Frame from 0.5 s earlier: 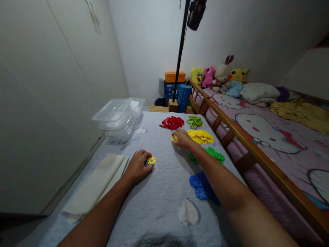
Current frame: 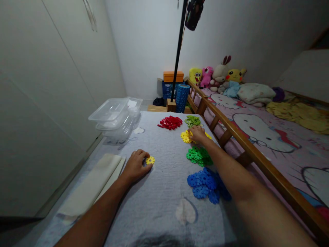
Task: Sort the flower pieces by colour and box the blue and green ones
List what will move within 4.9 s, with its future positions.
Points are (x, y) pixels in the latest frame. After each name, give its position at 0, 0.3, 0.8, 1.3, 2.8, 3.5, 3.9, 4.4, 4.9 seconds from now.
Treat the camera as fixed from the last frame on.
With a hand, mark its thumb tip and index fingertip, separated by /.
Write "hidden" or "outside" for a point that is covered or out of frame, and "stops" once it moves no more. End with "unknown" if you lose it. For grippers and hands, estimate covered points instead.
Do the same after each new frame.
left hand: (151, 164)/(150, 159) (151, 164)/(150, 159) (147, 157)/(148, 152) (144, 155)/(147, 151) (148, 159)/(149, 156) (148, 160)/(150, 156) (150, 162)/(152, 155) (123, 122)/(105, 110) (118, 118)/(108, 111)
right hand: (191, 136)/(188, 132) (191, 136)/(188, 132) (158, 158)/(154, 150) (157, 161)/(154, 155) (218, 151)/(216, 148) (225, 159)/(222, 159) (164, 169)/(160, 166) (158, 174)/(155, 172) (158, 174)/(155, 172)

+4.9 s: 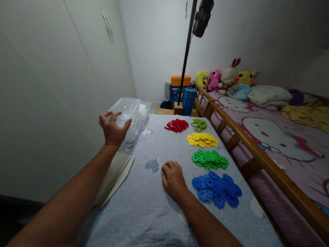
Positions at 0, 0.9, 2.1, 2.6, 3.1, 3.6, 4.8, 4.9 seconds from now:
clear plastic box: (125, 115) (171, 156) (168, 157) (167, 157) (167, 157) (168, 159) (167, 163) (168, 163)
clear plastic lid: (124, 108) (171, 152) (169, 154) (167, 154) (167, 154) (168, 155) (168, 159) (168, 159)
left hand: (130, 121)/(122, 114) (171, 170)/(168, 159) (174, 174)/(175, 172) (174, 173)/(174, 174) (174, 173)/(174, 174) (169, 178)/(170, 177) (159, 159)/(157, 152) (158, 158)/(158, 152)
right hand: (164, 174)/(161, 172) (178, 165)/(178, 154) (178, 161)/(179, 162) (178, 164)/(178, 163) (177, 166)/(178, 165) (178, 158)/(181, 153) (181, 159)/(186, 149) (182, 158)/(186, 149)

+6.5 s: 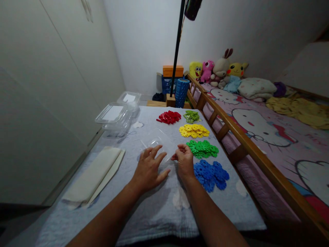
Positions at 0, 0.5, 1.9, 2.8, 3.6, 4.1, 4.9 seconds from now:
clear plastic box: (159, 149) (158, 147) (159, 150) (158, 151) (164, 150) (166, 150) (165, 154)
clear plastic lid: (159, 145) (158, 143) (157, 140) (138, 136) (141, 149) (146, 154) (146, 154)
left hand: (167, 168)/(166, 154) (167, 159)/(166, 159) (160, 154)/(160, 157) (142, 136)/(142, 136) (134, 150)/(124, 146) (140, 167)/(133, 155) (155, 171)/(159, 169)
right hand: (176, 151)/(179, 147) (174, 154)/(175, 149) (170, 157)/(172, 150) (170, 162)/(167, 156) (176, 161)/(173, 155) (178, 160)/(177, 152) (200, 168)/(198, 164)

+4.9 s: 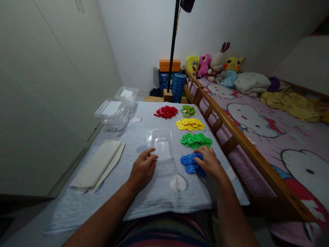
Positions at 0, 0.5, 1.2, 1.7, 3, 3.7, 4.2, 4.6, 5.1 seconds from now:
blue flower piece: (185, 161) (185, 161) (164, 157) (165, 157) hidden hidden hidden hidden hidden
blue flower piece: hidden hidden hidden hidden hidden (185, 160) (182, 153) (160, 159) (160, 158)
left hand: (154, 160)/(158, 159) (157, 167)/(159, 162) (155, 167)/(157, 163) (155, 167)/(158, 165) (156, 168)/(157, 167) (155, 165)/(156, 163) stops
right hand: (195, 157)/(193, 153) (185, 162)/(184, 158) (166, 153)/(163, 155) (187, 149)/(183, 148) (169, 153)/(166, 155) (188, 161)/(186, 157) (187, 151)/(186, 153) (162, 154)/(160, 156) (187, 147)/(183, 146)

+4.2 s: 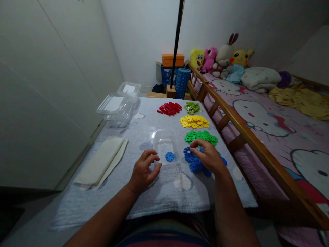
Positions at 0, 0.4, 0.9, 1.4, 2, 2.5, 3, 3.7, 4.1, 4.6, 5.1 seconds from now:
blue flower piece: (188, 152) (163, 157) (164, 156) (164, 156) hidden hidden hidden hidden hidden hidden hidden
blue flower piece: hidden hidden hidden (189, 157) (163, 157) stops
blue flower piece: hidden hidden hidden hidden hidden hidden (193, 156) (171, 153) (169, 157) stops
blue flower piece: hidden hidden hidden hidden hidden hidden hidden hidden hidden (198, 155) (193, 158)
left hand: (159, 163)/(159, 161) (159, 163)/(159, 160) (160, 164)/(159, 160) (160, 164)/(159, 165) (160, 165)/(160, 164) (160, 165)/(161, 162) (161, 164)/(161, 165) (154, 157)/(155, 153) (155, 158)/(157, 158) (154, 157)/(155, 154) (154, 150)/(150, 141)
right hand: (191, 150)/(191, 151) (165, 152)/(163, 154) (191, 145)/(187, 144) (190, 157)/(188, 155) (165, 153)/(163, 156) (193, 148)/(190, 145) (193, 158)/(191, 154) (174, 149)/(172, 151) (176, 148)/(172, 148) (197, 157)/(196, 152) (195, 156)/(194, 157)

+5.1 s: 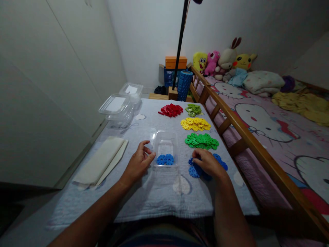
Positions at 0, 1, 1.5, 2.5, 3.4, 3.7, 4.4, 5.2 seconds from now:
blue flower piece: (193, 161) (169, 159) (169, 159) hidden hidden hidden hidden hidden
blue flower piece: hidden hidden (204, 159) (169, 159) (168, 159) (168, 159) hidden hidden
blue flower piece: hidden hidden hidden hidden (202, 155) (203, 156) (160, 160) (161, 160)
left hand: (154, 152)/(151, 142) (155, 144)/(155, 142) stops
right hand: (195, 160)/(194, 160) (179, 146)/(175, 145) (203, 163)/(202, 160) (171, 155)/(168, 157) (202, 155)/(204, 152) (203, 155)/(201, 154) (163, 155)/(160, 157) (197, 158)/(196, 155)

